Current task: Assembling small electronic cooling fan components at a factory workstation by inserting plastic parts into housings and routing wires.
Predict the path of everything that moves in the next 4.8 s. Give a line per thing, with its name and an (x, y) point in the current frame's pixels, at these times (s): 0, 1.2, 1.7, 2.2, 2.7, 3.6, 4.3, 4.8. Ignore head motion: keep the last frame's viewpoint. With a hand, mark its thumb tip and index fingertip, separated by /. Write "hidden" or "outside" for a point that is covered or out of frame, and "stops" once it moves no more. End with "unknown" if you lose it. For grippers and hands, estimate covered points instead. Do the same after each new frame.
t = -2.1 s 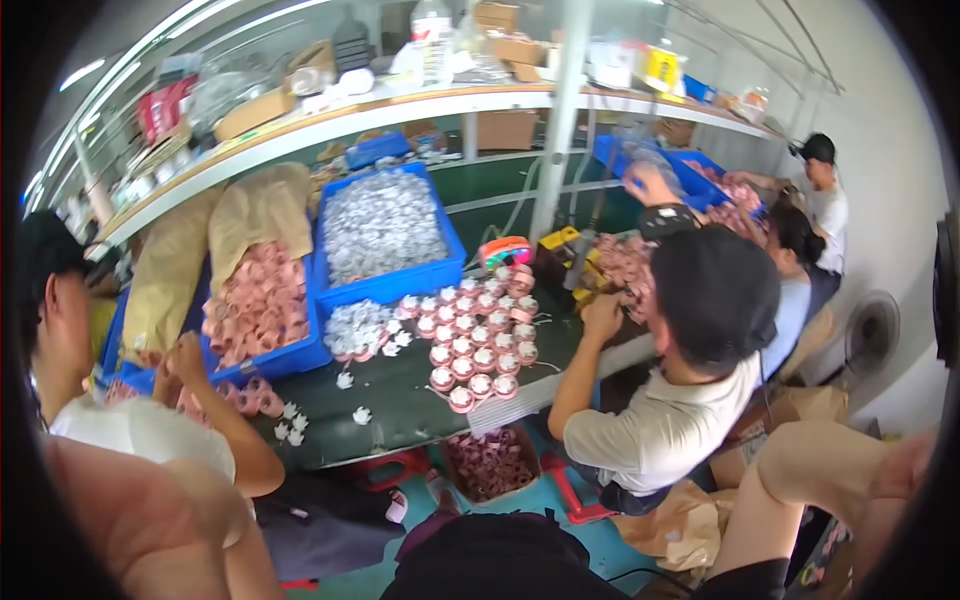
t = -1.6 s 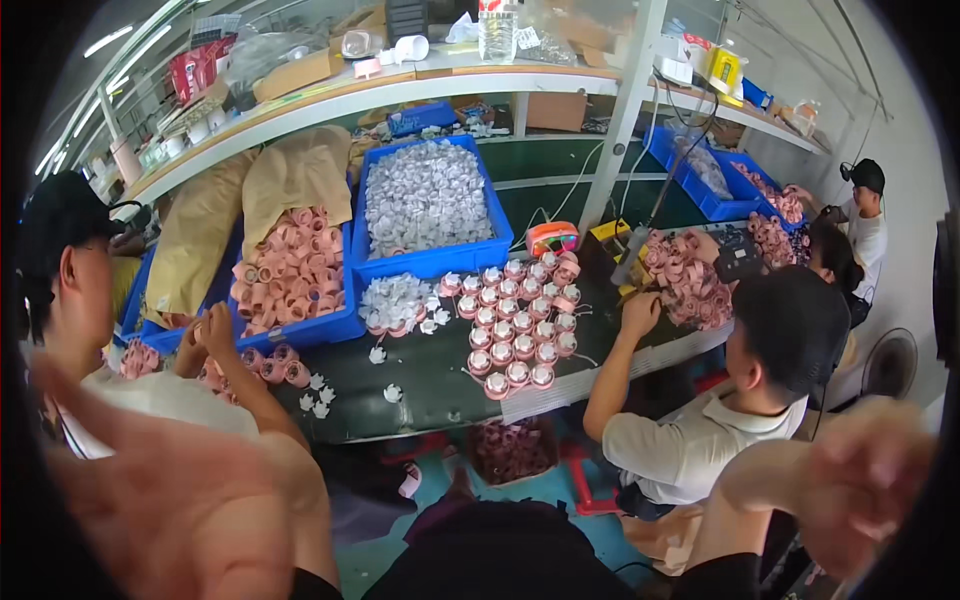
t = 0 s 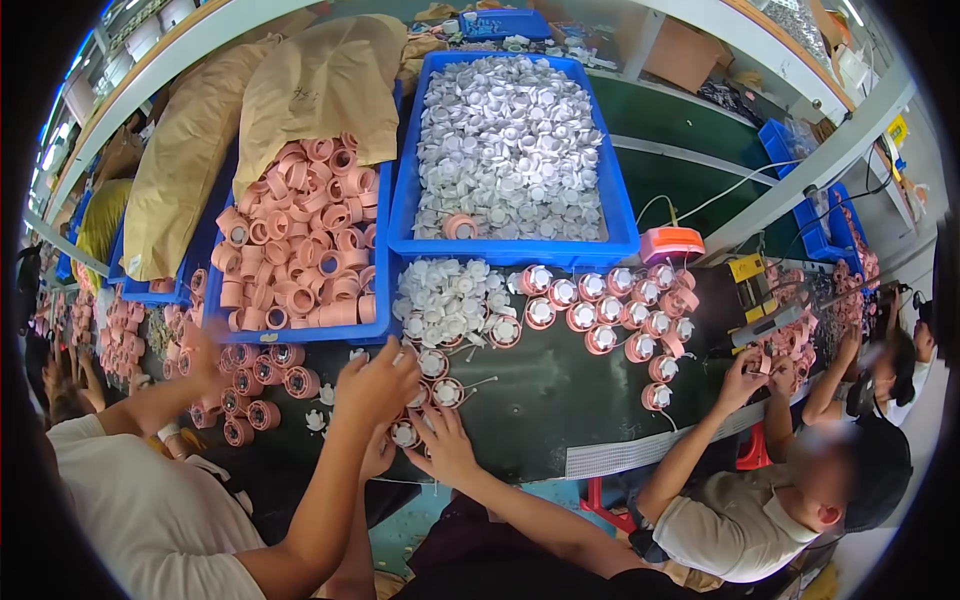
pink housing with white lens: hidden hidden (683, 334) (683, 334) (683, 334) (674, 315) (669, 331) (669, 331)
bunch of pink housings with white lenses: (426, 399) (406, 393) stops
bunch of pink housings with white lenses: (615, 310) (607, 313) (597, 343) (536, 375) (508, 370) stops
left hand: (380, 388)/(401, 368) (577, 358)/(584, 325) (602, 374)/(606, 323) (539, 417)/(539, 368) (577, 462)/(591, 443) (558, 463)/(577, 444) (546, 468)/(564, 454) (594, 370)/(604, 352)
right hand: (413, 449)/(415, 413) (648, 349)/(673, 323) (618, 366)/(633, 341) (581, 395)/(595, 373) (635, 424)/(647, 406) (641, 312)/(671, 297) (585, 367)/(592, 353) (615, 352)/(622, 337)

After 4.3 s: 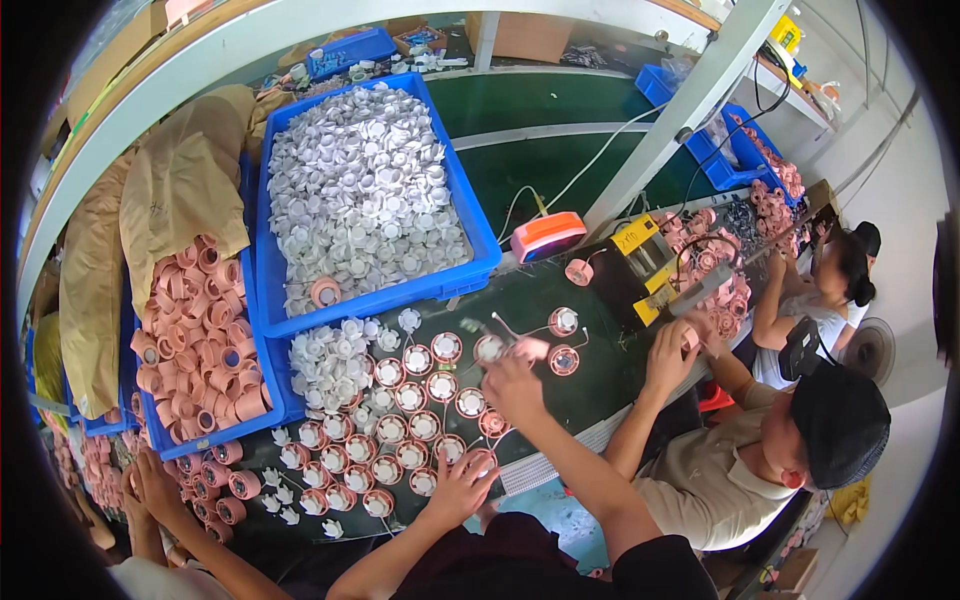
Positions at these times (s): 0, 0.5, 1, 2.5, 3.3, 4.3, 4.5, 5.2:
pink wired housing: (530, 349) (512, 352) (496, 390) (472, 387) (465, 432) (453, 480) (424, 509) (401, 559)
white flower-shaped plastic part: hidden hidden hidden hidden hidden (425, 490) (395, 498) (375, 536)
left hand: (487, 489)/(497, 472) (492, 388)/(496, 367) (503, 402)/(493, 373) (381, 364)/(377, 357) (423, 427)/(423, 417) (420, 501)/(410, 475) (399, 518)/(385, 491) (375, 552)/(356, 522)
right hand: (487, 384)/(489, 368) (512, 361)/(516, 342) (537, 341)/(544, 328) (457, 398)/(458, 382) (451, 444)/(453, 420) (450, 494)/(442, 466) (426, 525)/(411, 489) (400, 568)/(391, 550)

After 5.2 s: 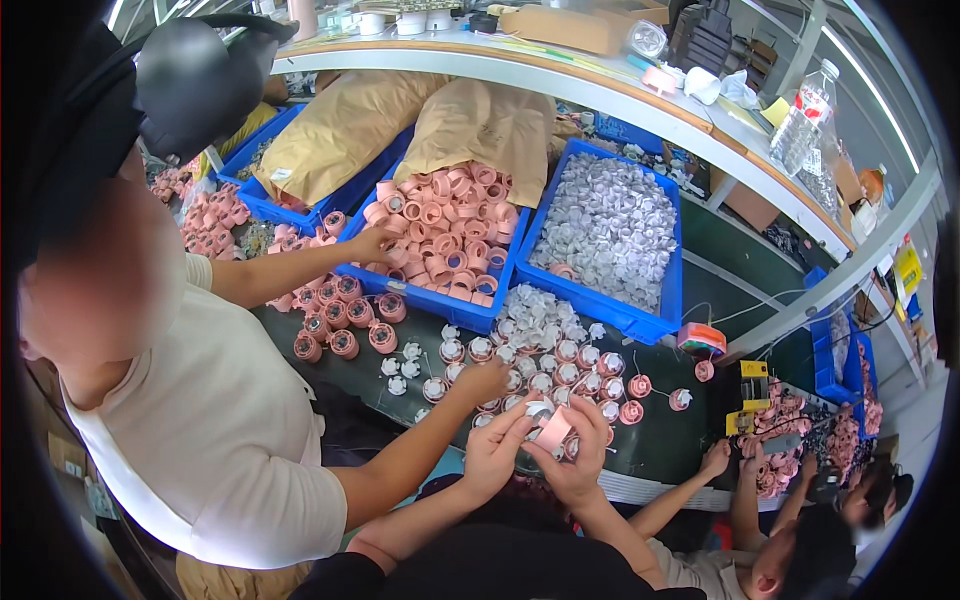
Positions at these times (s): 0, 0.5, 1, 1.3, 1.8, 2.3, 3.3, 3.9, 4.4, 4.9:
pink wired housing: (554, 430) (560, 432) (629, 448) (616, 451) (623, 422) hidden hidden hidden hidden hidden
pink wired housing: (639, 387) (639, 387) (639, 387) (639, 387) (655, 394) (645, 390) (590, 430) (573, 440) (547, 441) (543, 449)
white flower-shaped plastic part: (537, 411) (545, 415) (626, 445) (616, 449) (624, 421) hidden hidden hidden hidden hidden
white flower-shaped plastic part: hidden hidden hidden hidden hidden (574, 332) hidden hidden (527, 432) (532, 435)
left hand: (526, 422)/(530, 396) (535, 430)/(538, 402) (590, 457)/(594, 435) (572, 416)/(575, 405) (557, 344)/(559, 333) (571, 342)/(569, 333) (455, 419)/(460, 412) (522, 481)/(536, 473) (522, 438)/(522, 415) (523, 450)/(523, 432)
right hand: (525, 448)/(565, 413) (538, 446)/(566, 414) (633, 448)/(635, 441) (629, 441)/(625, 443) (647, 400)/(656, 388) (635, 394)/(657, 376) (574, 439)/(592, 417) (559, 451)/(578, 426) (528, 461)/(553, 428) (522, 465)/(551, 435)

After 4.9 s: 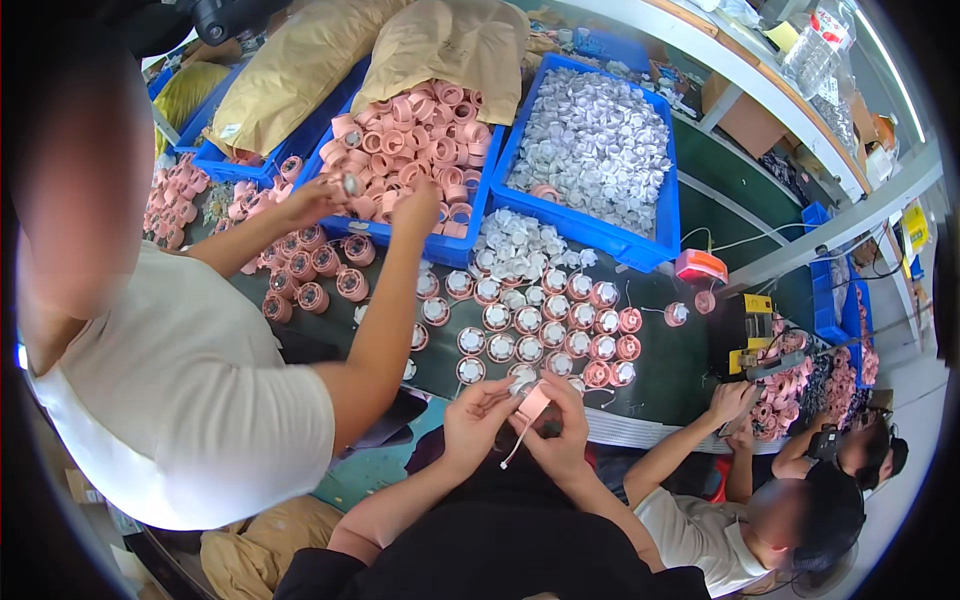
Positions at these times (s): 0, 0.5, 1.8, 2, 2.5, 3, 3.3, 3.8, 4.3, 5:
pink wired housing: (534, 402) (536, 402) (643, 363) stops
pink wired housing: (630, 319) (630, 319) (630, 319) (630, 319) (641, 328) (585, 344) (588, 351) (585, 361) (591, 371) (478, 316)
white flower-shaped plastic part: (522, 381) (522, 381) (644, 362) stops
white flower-shaped plastic part: hidden hidden hidden hidden hidden (576, 328) (572, 342) (572, 348) (581, 356) (551, 298)
left hand: (512, 402)/(512, 381) (512, 402)/(512, 383) (522, 349)/(526, 335) (531, 294)/(535, 273) (537, 272)/(539, 247) (561, 344)/(572, 318) (559, 351)/(569, 327) (556, 357)/(568, 329) (565, 371)/(574, 341) (481, 326)/(475, 296)
right hand: (513, 420)/(542, 386) (516, 418)/(546, 384) (649, 374)/(652, 378) (640, 334)/(652, 326) (628, 330)/(647, 321) (572, 362)/(598, 324) (571, 371)/(597, 336) (561, 379)/(601, 349) (564, 390)/(599, 358) (546, 311)/(549, 290)

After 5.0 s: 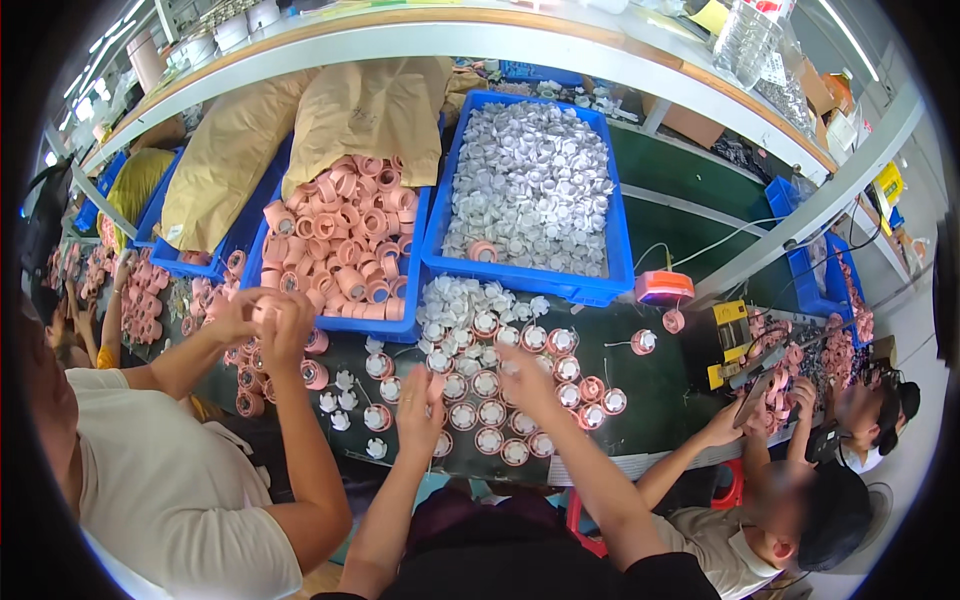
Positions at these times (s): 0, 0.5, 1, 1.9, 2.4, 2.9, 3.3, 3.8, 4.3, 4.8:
pink wired housing: (435, 388) (464, 414) (494, 437) hidden hidden hidden hidden hidden hidden hidden
white flower-shaped plastic part: (507, 357) (542, 308) (570, 318) hidden hidden hidden hidden hidden hidden hidden
pink housing with white lens: hidden hidden hidden hidden hidden (479, 309) (468, 339) (428, 410) (410, 412) (404, 416)
left hand: (441, 397)/(428, 370) (460, 390)/(464, 388) (495, 437)/(497, 424) (457, 416)/(459, 406) (446, 419)/(447, 406) (447, 424)/(444, 413) (432, 404)/(444, 398) (446, 421)/(432, 397) (409, 451)/(380, 432) (407, 446)/(389, 428)
right hand: (503, 371)/(503, 348) (540, 320)/(549, 304) (561, 323)/(574, 310) (461, 339)/(456, 318) (469, 334)/(472, 315) (481, 302)/(478, 293) (481, 349)/(479, 321) (456, 422)/(444, 393) (414, 428)/(408, 401) (416, 426)/(409, 406)

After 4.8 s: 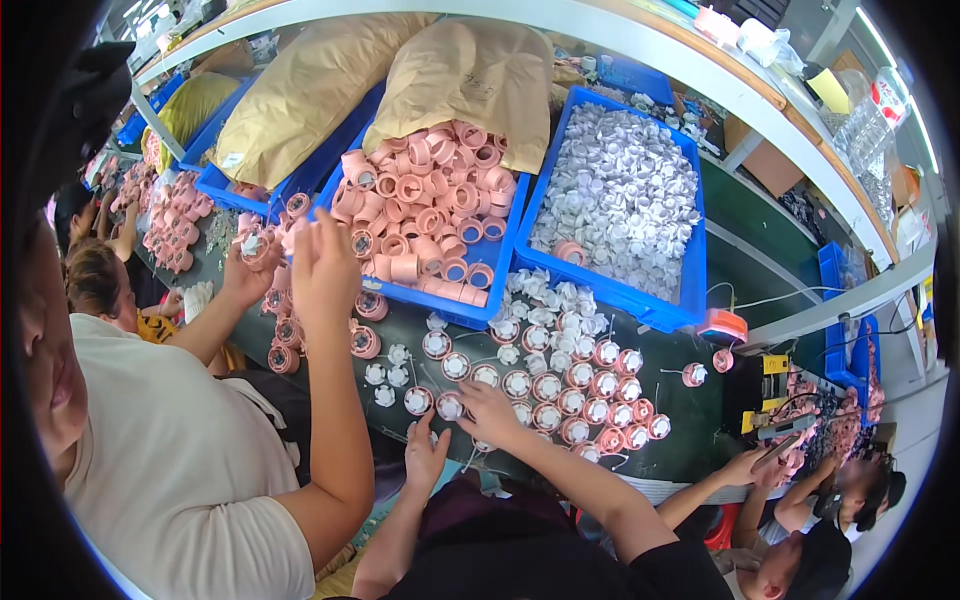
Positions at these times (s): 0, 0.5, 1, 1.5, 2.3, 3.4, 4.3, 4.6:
left hand: (446, 435)/(430, 414) (460, 434)/(445, 413) (532, 344)/(534, 327) (530, 319)/(535, 302) (519, 371)/(516, 351) (525, 357)/(520, 335) (535, 352)/(540, 345) (539, 379)/(546, 351)
right hand: (461, 417)/(457, 395) (507, 310)/(523, 290) (564, 359)/(567, 344) (562, 341)/(576, 324) (543, 365)/(547, 335) (548, 363)/(561, 337) (573, 370)/(573, 352) (594, 388)/(616, 369)

